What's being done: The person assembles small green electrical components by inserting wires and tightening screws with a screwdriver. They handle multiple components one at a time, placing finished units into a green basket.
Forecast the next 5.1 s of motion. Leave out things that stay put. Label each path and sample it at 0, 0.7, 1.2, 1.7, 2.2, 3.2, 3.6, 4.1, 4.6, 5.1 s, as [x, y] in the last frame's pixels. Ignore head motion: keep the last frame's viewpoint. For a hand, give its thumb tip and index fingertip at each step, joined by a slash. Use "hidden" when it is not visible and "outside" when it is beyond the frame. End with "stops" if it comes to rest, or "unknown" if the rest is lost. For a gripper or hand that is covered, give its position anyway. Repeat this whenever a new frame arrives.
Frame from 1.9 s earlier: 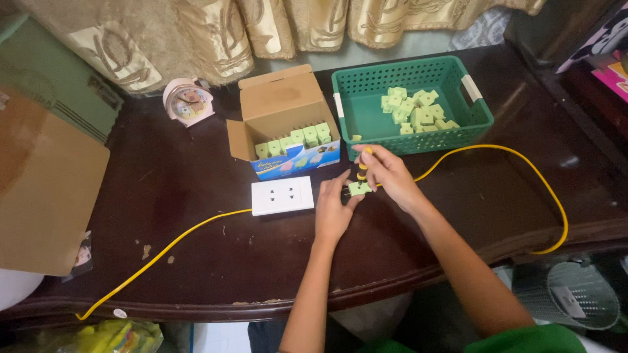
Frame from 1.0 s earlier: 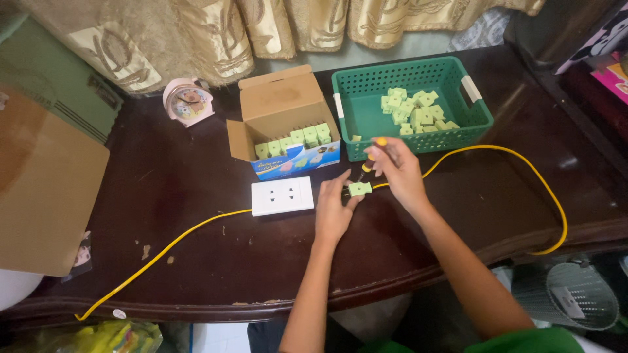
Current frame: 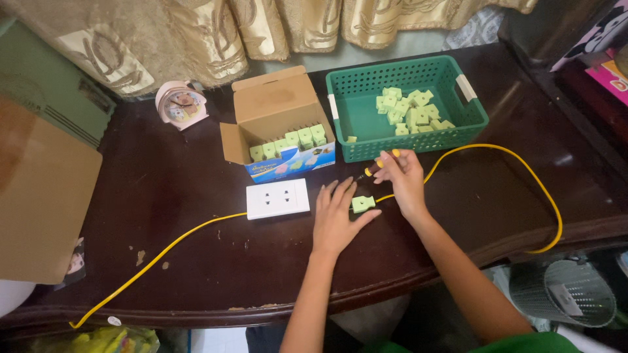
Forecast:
yellow and maroon screwdriver: [375, 168] [394, 164] stops
left hand: [381, 214]/[355, 185] [369, 214]/[357, 193] [368, 215]/[359, 198] [365, 212]/[355, 197] [354, 195]/[352, 191] [362, 221]/[356, 187] [363, 222]/[353, 189] [367, 216]/[350, 179] [353, 199]/[354, 198] [355, 202]/[355, 203]
right hand: [384, 154]/[388, 154] [403, 172]/[407, 160] [403, 175]/[408, 161] [376, 201]/[378, 197] [374, 205]/[375, 205] [374, 203]/[374, 205] [378, 198]/[376, 199] [381, 196]/[381, 197] [380, 199]/[380, 202] [379, 200]/[378, 205]

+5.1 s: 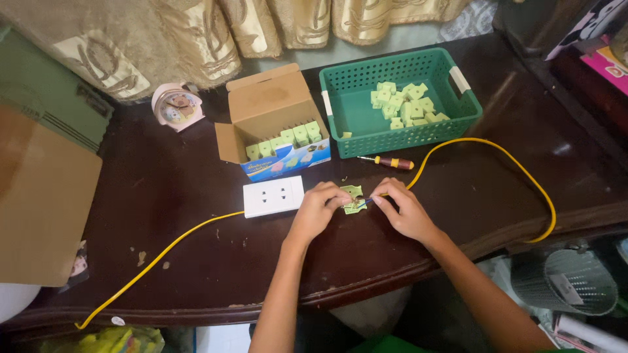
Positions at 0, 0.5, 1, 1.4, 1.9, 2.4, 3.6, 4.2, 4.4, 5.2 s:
yellow and maroon screwdriver: [390, 162] [390, 162] [390, 162] [390, 162] [390, 162] [386, 159] [362, 190] [368, 195] stops
yellow cable with stripped end: [517, 159] [515, 160] [516, 159] [516, 160] [515, 159] [540, 141] [531, 137] stops
metal plug prong: [350, 199] [335, 192] hidden hidden hidden hidden hidden hidden hidden hidden
metal plug prong: hidden [347, 206] [347, 202] [348, 199] [348, 196] [327, 178] [333, 183] [342, 186] stops
left hand: [350, 200]/[351, 200] [336, 193]/[334, 194] [335, 197]/[334, 195] [347, 200]/[349, 199] [346, 199]/[346, 199] [324, 186]/[327, 184] [329, 191]/[326, 181] [342, 195]/[339, 187] stops
right hand: [374, 197]/[373, 201] [374, 197]/[373, 200] [379, 190]/[377, 191] [377, 194]/[376, 195] [379, 190]/[376, 191] [393, 155]/[398, 150] [356, 197]/[356, 184] [356, 199]/[355, 181] [359, 200]/[363, 188] [359, 199]/[361, 189]

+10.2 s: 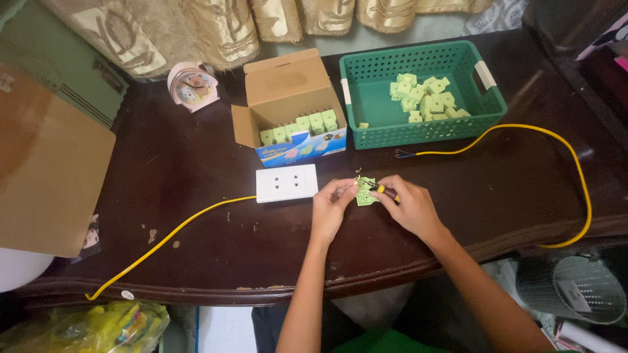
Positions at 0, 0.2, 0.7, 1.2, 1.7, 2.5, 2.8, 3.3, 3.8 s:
metal plug prong: hidden hidden hidden hidden [339, 186] [348, 175] [349, 173] [356, 175] [357, 176]
metal plug prong: [357, 180] [357, 180] [357, 193] [357, 194] [354, 194] [354, 194] [354, 194] hidden hidden
left hand: [359, 188]/[358, 181] [356, 186]/[355, 181] [358, 195]/[358, 192] [347, 200]/[356, 199] [337, 186]/[334, 181] [344, 175]/[345, 174] [345, 175]/[344, 175] [354, 181]/[352, 174] [356, 185]/[354, 176]

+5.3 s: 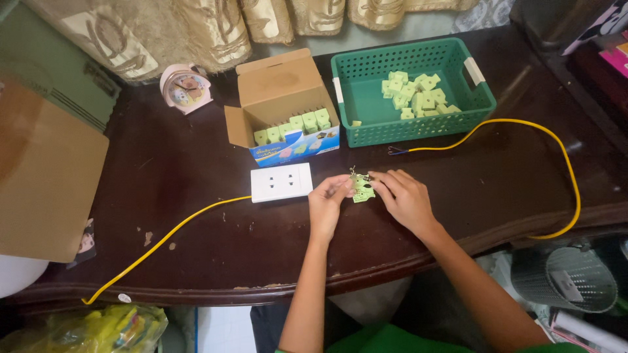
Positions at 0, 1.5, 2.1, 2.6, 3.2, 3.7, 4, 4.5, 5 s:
right hand: [371, 183]/[370, 177] [368, 192]/[373, 175] [367, 190]/[372, 174] [371, 182]/[370, 175] [371, 185]/[374, 179] stops

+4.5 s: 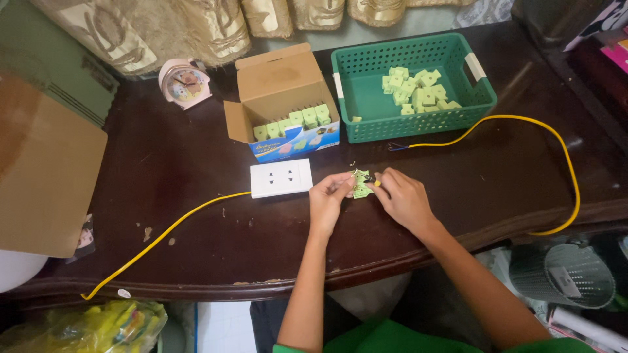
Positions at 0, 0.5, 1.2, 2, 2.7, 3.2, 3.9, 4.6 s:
yellow and maroon screwdriver: [379, 183] [379, 183] [381, 181] [388, 173] [389, 174] [409, 173] stops
metal plug prong: [353, 174] [353, 174] [351, 171] [354, 190] [357, 191] [355, 189] hidden hidden
left hand: [354, 181]/[352, 175] [353, 181]/[352, 174] [351, 179]/[348, 172] [351, 194]/[355, 194] [352, 197]/[357, 197] [358, 198]/[356, 199] [355, 197]/[348, 185] [363, 211]/[340, 170]
right hand: [370, 184]/[378, 183] [370, 186]/[377, 179] [371, 185]/[379, 177] [378, 178]/[389, 171] [379, 178]/[390, 171] [365, 175]/[368, 162] [364, 191]/[364, 184] [353, 199]/[351, 192]

